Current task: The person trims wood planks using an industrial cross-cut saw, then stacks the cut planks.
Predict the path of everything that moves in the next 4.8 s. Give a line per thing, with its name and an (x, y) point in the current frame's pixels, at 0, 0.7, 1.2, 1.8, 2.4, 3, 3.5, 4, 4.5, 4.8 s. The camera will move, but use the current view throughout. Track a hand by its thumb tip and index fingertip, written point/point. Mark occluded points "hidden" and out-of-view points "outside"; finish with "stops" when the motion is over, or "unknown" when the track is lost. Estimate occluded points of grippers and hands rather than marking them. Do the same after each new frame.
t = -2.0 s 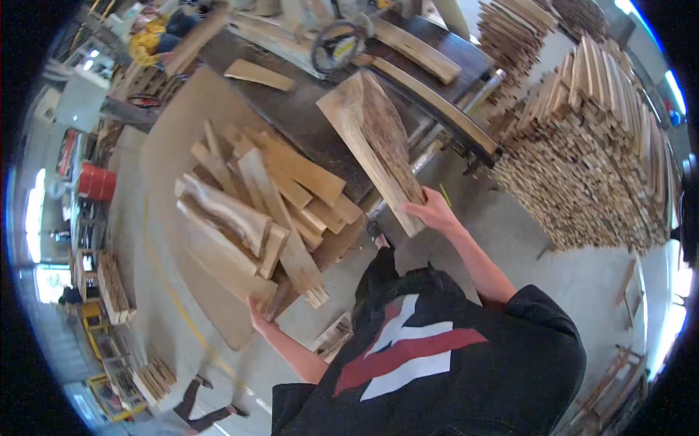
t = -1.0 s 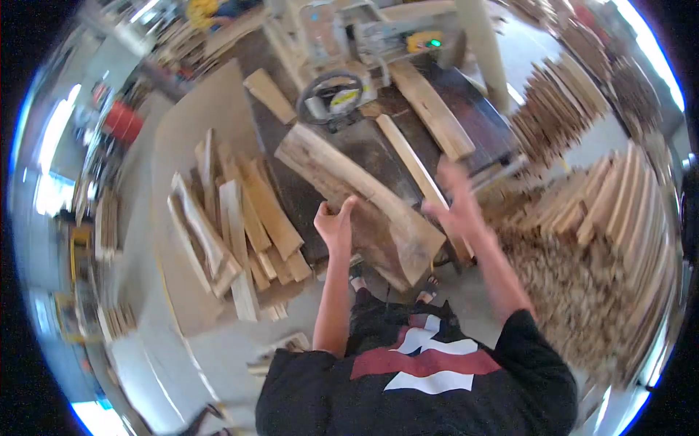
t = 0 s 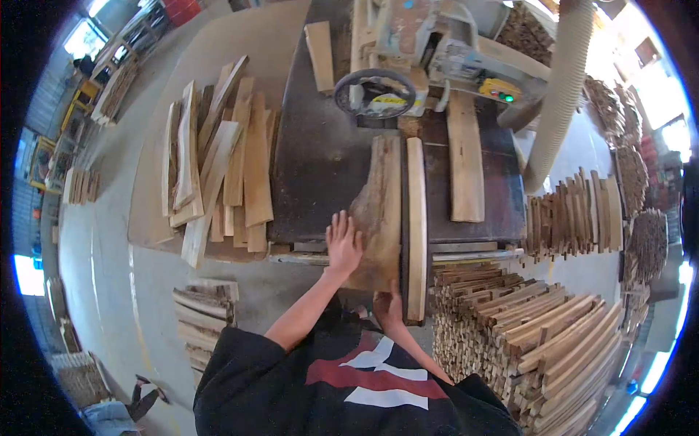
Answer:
wide bark-edged wood slab: (375, 216) (379, 189) (375, 160) (363, 128) hidden hidden hidden hidden hidden hidden
tapered wood plank: (320, 57) (320, 57) (320, 57) (307, 70) (336, 230) (332, 225) (385, 225) (383, 166) (373, 137) (375, 125)
tan wood plank: (257, 163) (257, 163) (257, 163) (257, 163) (257, 163) (257, 163) (257, 163) (257, 163) (257, 163) (257, 149)
left hand: (357, 233)/(349, 218) (366, 185)/(360, 174) (352, 151)/(349, 141) (306, 87)/(314, 89) (329, 283)/(339, 273) (319, 264)/(310, 233) (385, 244)/(365, 226) (381, 153)/(372, 143) (275, 183)/(256, 174) (268, 204)/(247, 186)
right hand: (392, 282)/(385, 274) (391, 254)/(375, 263) (391, 189)/(377, 202) (384, 143)/(373, 152) (338, 314)/(357, 289) (329, 257)/(345, 237) (384, 296)/(375, 290) (387, 206)/(378, 219) (386, 146)/(380, 157) (371, 160)/(361, 167)

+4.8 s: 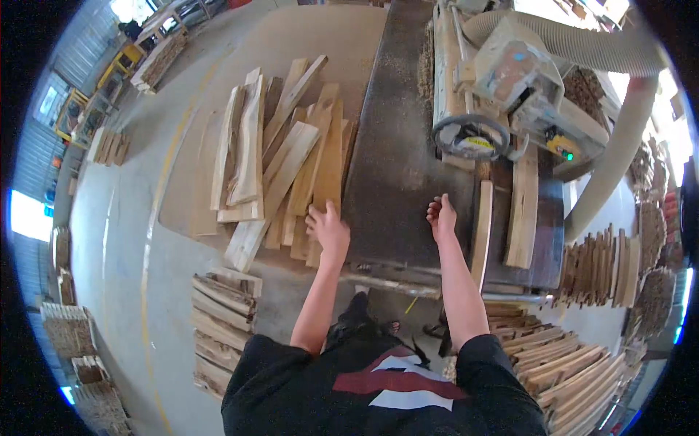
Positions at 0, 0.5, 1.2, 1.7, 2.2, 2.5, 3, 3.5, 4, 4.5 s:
tan wood plank: (330, 158) (380, 243) (448, 237) (457, 199) (463, 191) (462, 176) hidden hidden hidden hidden
knotted tan wood plank: (315, 142) (315, 142) (315, 142) (315, 142) (315, 142) (315, 142) (339, 162) (398, 239) (433, 274) (454, 233)
left hand: (340, 222)/(322, 200) (374, 315)/(371, 277) (454, 288)/(452, 267) (468, 225)/(463, 206) (452, 177)/(446, 164) (335, 194)/(325, 181) (344, 212)/(330, 186) (392, 303)/(393, 276) (435, 310)/(430, 284) (459, 260)/(448, 243)
right hand: (449, 196)/(437, 201) (427, 325)/(421, 322) (440, 316)/(422, 321) (455, 261)/(444, 272) (463, 209)/(453, 221) (466, 182)/(454, 193) (444, 237)/(436, 241) (409, 315)/(404, 308) (430, 349)/(422, 339) (447, 304)/(433, 301)

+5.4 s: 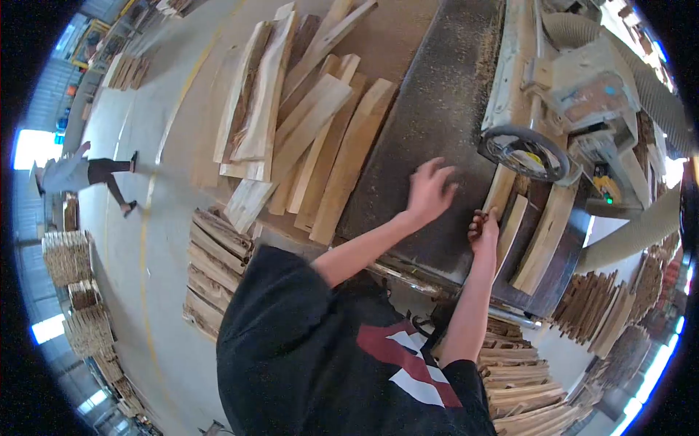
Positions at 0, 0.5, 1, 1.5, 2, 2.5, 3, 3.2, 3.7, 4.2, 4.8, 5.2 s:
rough-edged wood plank: (352, 160) (355, 152) (392, 253) (447, 268) (490, 231) (499, 206) (506, 184) (510, 174) hidden hidden hidden hidden
narrow tan wood plank: (328, 158) (328, 158) (328, 158) (328, 158) (328, 158) (328, 158) (328, 158) (337, 137) (351, 165) (389, 241) (473, 238) (490, 210)
left hand: (451, 187)/(449, 169) (336, 239)/(326, 204) (367, 316)/(378, 287) (435, 300)/(438, 279) (480, 252)/(494, 233) (502, 197)/(508, 185) (358, 201)/(356, 191) (333, 204)/(330, 186) (337, 202)/(344, 190) (374, 277)/(389, 278) (469, 272)/(463, 250) (498, 213)/(491, 192)
right hand: (495, 208)/(476, 211) (495, 204)/(478, 202) (409, 322)/(407, 309) (415, 326)/(412, 319) (451, 295)/(435, 297) (481, 244)/(462, 249) (504, 191)/(484, 195) (499, 195)/(480, 197) (454, 269)/(445, 267) (409, 328)/(402, 320) (442, 315)/(428, 308) (467, 270)/(448, 273)

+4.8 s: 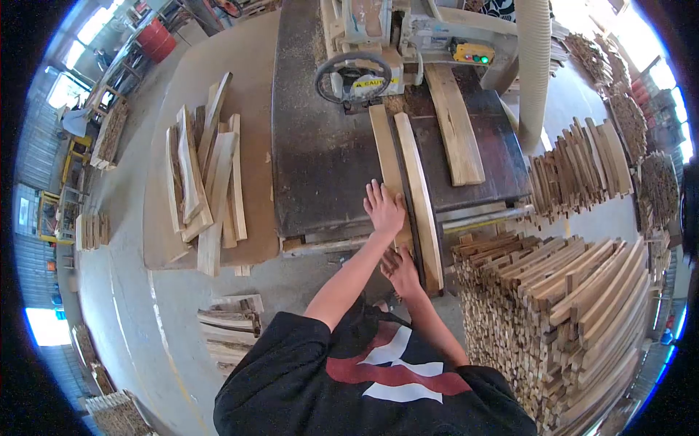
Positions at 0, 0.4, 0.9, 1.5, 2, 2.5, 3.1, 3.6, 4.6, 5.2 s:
narrow tan wood plank: (390, 174) (388, 147) (391, 123) hidden hidden hidden hidden hidden hidden hidden
wide pale wood plank: (216, 202) (216, 202) (216, 202) (214, 182) (347, 231) (354, 225) (379, 213) (385, 165) (380, 114) hidden
thin pale wood strip: (237, 180) (237, 180) (237, 180) (237, 180) (237, 180) (237, 180) (237, 180) (237, 180) (247, 166) (251, 157)
left hand: (396, 195)/(379, 184) (384, 137)/(368, 129) (290, 151)/(287, 148) (233, 261)/(213, 238) (329, 297)/(338, 274) (341, 273)/(366, 261) (346, 242)/(337, 230) (381, 171)/(365, 162) (274, 188)/(254, 190) (287, 205)/(274, 203)
right hand: (403, 246)/(388, 250) (391, 193)/(379, 208) (384, 137)/(376, 145) (354, 171)/(351, 176) (353, 293)/(352, 281) (350, 312)/(351, 298) (387, 275)/(386, 274) (400, 225)/(388, 236) (367, 113)/(368, 117) (415, 204)/(427, 201)

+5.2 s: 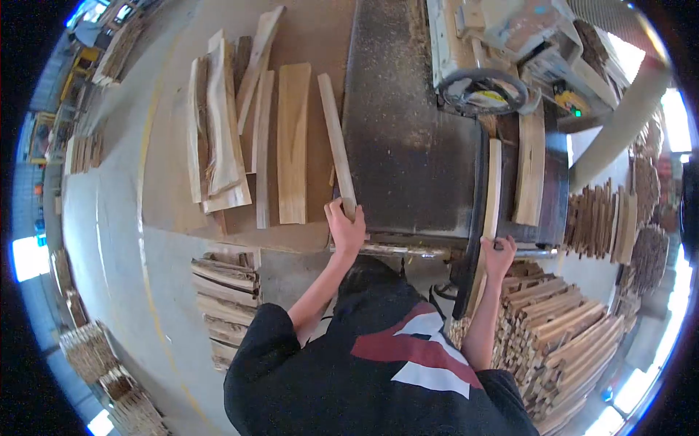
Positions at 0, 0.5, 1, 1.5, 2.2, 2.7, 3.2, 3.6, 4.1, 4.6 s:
thin pale wood strip: (336, 144) (379, 134) (358, 35) (398, 5) outside hidden hidden hidden hidden hidden
broad golden wood plank: (293, 144) (293, 144) (294, 130) (303, 153) (446, 218) (463, 178) (468, 143) (471, 123) hidden hidden
thin grayish wood strip: (263, 150) (263, 150) (263, 150) (263, 150) (263, 150) (263, 150) (263, 150) (264, 139) (374, 135) (380, 139)
left hand: (359, 207)/(342, 200) (378, 187)/(372, 177) (308, 190)/(279, 172) (300, 191)/(323, 184) (443, 261)/(437, 240) (465, 205)/(457, 188) (450, 138)/(445, 119) (272, 202)/(263, 196) (380, 214)/(378, 197) (276, 82)/(265, 67)
right hand: (486, 239)/(496, 240) (398, 212)/(382, 219) (382, 66)/(360, 79) (378, 166)/(374, 170) (429, 294)/(421, 287) (461, 246)/(447, 256) (471, 167)/(459, 177) (473, 126)/(462, 132) (383, 230)/(383, 223) (366, 220)/(364, 227)

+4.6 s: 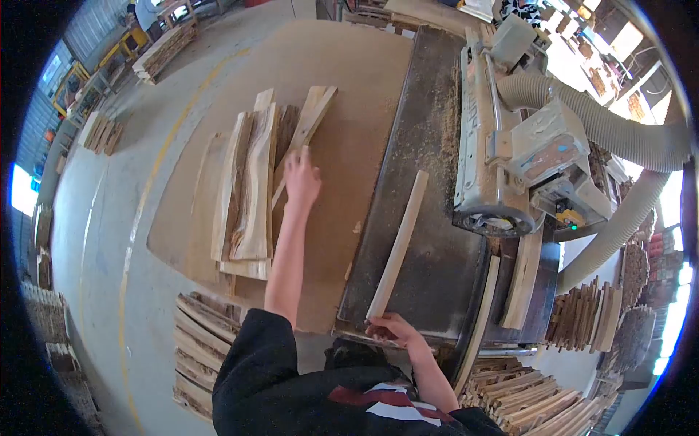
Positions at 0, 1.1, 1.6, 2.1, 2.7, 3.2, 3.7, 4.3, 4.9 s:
thin tan wood strip: (306, 142) (399, 250) (430, 78) hidden hidden hidden (442, 51) (442, 51) hidden
long narrow wood plank: (300, 136) (300, 136) (306, 151) (374, 278) (480, 382) (479, 360) (486, 307) (477, 264) (477, 239)
left hand: (319, 173)/(313, 155) (389, 264)/(394, 261) (307, 171)/(294, 155) (354, 246)/(359, 238) (425, 338)/(440, 345) (458, 356)/(445, 338) (470, 305)/(462, 291) (477, 259)/(471, 246) (298, 185)/(291, 172)
right hand: (375, 317)/(371, 322) (388, 322)/(382, 325) (430, 160)/(417, 165) (403, 323)/(392, 318) (427, 387)/(411, 383) (436, 378)/(418, 377) (453, 347)/(440, 352) (466, 294)/(455, 302) (474, 252)/(460, 258)

